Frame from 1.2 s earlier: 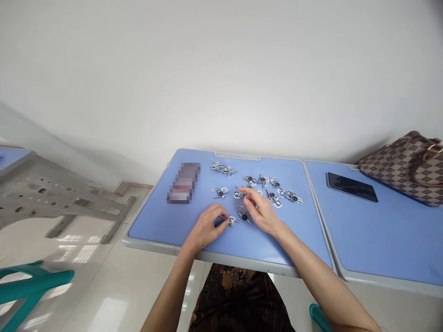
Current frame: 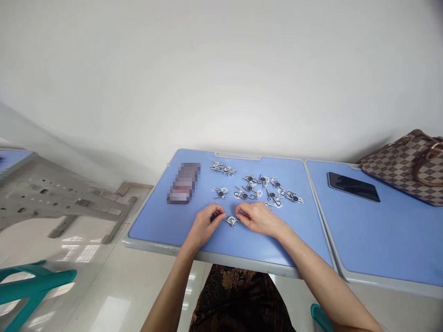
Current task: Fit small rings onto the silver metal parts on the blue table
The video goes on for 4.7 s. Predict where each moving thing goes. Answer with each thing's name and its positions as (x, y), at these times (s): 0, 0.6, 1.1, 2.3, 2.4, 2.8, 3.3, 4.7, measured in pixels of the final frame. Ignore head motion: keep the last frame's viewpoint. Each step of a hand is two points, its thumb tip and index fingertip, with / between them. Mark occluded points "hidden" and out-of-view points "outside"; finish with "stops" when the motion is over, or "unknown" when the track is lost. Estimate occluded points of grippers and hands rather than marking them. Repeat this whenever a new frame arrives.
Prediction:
left hand: (224, 215)/(224, 216) (226, 211)/(227, 210) (224, 210)/(228, 211) (217, 179)/(221, 181) (217, 179)/(221, 180) (213, 180)/(218, 178) (218, 180)/(222, 181) (218, 177)/(218, 179)
right hand: (239, 215)/(237, 215) (230, 210)/(229, 209) (229, 210)/(226, 210) (252, 191)/(248, 192) (253, 190)/(249, 191) (260, 184)/(257, 185) stops

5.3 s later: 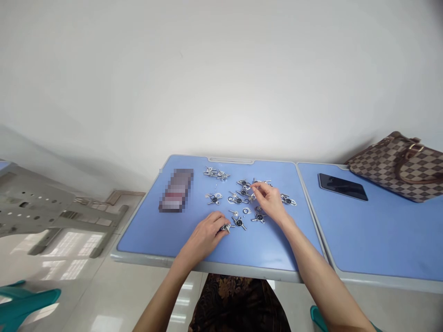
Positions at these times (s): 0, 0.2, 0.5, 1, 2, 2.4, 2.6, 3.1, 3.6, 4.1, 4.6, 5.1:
thin metal hex key: hidden hidden hidden hidden hidden hidden hidden hidden (246, 196) (234, 217) (232, 222) (232, 221)
flat silver ring washer: (224, 226) (226, 227) hidden hidden (210, 184) stops
small black ring: hidden hidden hidden hidden hidden hidden hidden hidden hidden hidden (225, 229) (208, 183)
left hand: (226, 230)/(231, 226) (225, 231)/(231, 229) (223, 235)/(233, 233) (221, 248)/(231, 249) (211, 184)/(211, 185) (210, 191)/(212, 188) (219, 226)/(225, 218) (223, 235)/(228, 233) (223, 234)/(227, 233) (224, 231)/(227, 232) (223, 237)/(225, 241) (207, 184)/(209, 184)
right hand: (254, 188)/(251, 189) (254, 189)/(250, 190) (253, 189)/(249, 190) (252, 190)/(248, 191) (253, 189)/(248, 190) (253, 190)/(248, 191) (252, 191)/(248, 191) (251, 192)/(246, 193) (252, 190)/(248, 200) (237, 205)/(234, 211) (231, 213)/(233, 218) (231, 212)/(234, 217)

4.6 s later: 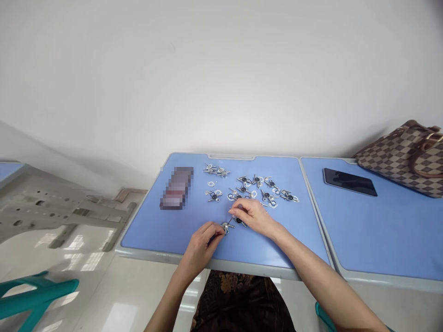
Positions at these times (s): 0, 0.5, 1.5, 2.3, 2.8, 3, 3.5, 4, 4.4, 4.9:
thin metal hex key: (230, 219) (230, 219) (232, 219) (236, 209) (245, 201) (245, 204) (243, 209) (246, 202) stops
small black ring: (224, 227) (206, 181) (210, 183) stops
round silver disc cap: (226, 226) (225, 226) (226, 224) (221, 200) (240, 188) (241, 191) (241, 192) (218, 177) (211, 183) (211, 182)
left hand: (221, 235)/(223, 239) (206, 182)/(208, 181) (222, 233)/(229, 232) (219, 200)/(218, 201) (236, 188)/(237, 189) (237, 190)/(239, 192) (238, 191)/(240, 194) (215, 180)/(218, 181) (207, 180)/(209, 180) (208, 179)/(210, 178)
right hand: (229, 210)/(232, 216) (229, 210)/(233, 215) (231, 207)/(235, 215) (236, 201)/(238, 209) (247, 187)/(245, 195) (245, 189)/(243, 197) (244, 192)/(243, 198) (248, 188)/(246, 194) stops

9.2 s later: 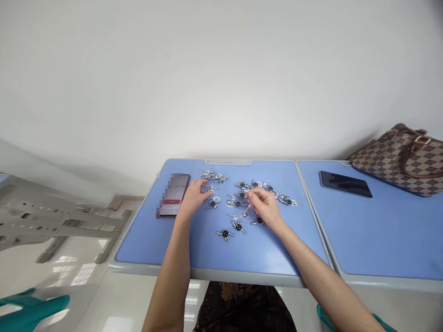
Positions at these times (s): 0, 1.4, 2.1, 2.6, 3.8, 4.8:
silver metal lock part with black center: (225, 234) (225, 234) (225, 234) (225, 234) (205, 188) hidden
thin metal hex key: (246, 208) (248, 207) (247, 206) (252, 202) stops
left hand: (211, 191)/(209, 183) (205, 196)/(218, 193) (205, 196)/(215, 195) (213, 214)/(217, 208) (206, 193)/(205, 188) (213, 185)/(217, 177)
right hand: (249, 194)/(246, 199) (251, 192)/(247, 197) (250, 191)/(247, 197) (256, 187)/(253, 192) stops

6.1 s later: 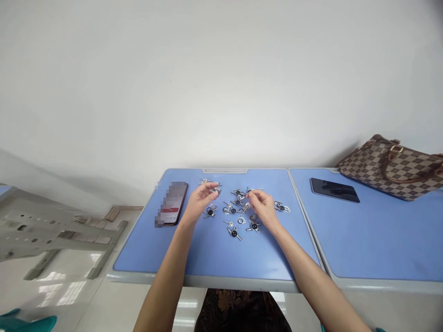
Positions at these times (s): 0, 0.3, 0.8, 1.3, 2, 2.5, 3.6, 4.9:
thin metal hex key: (246, 207) (245, 207) (238, 225) (225, 233) (220, 236) stops
silver metal lock part with ring plate: (217, 189) (214, 225) (219, 238) stops
left hand: (218, 193)/(217, 187) (212, 223)/(216, 216) (220, 243)/(226, 237) (222, 244)/(224, 233) stops
right hand: (249, 193)/(247, 200) (248, 193)/(246, 201) (236, 209)/(238, 216) (228, 221)/(230, 225) (223, 231)/(224, 234) (223, 230)/(223, 232) (223, 230)/(224, 232) (220, 234)/(213, 224)

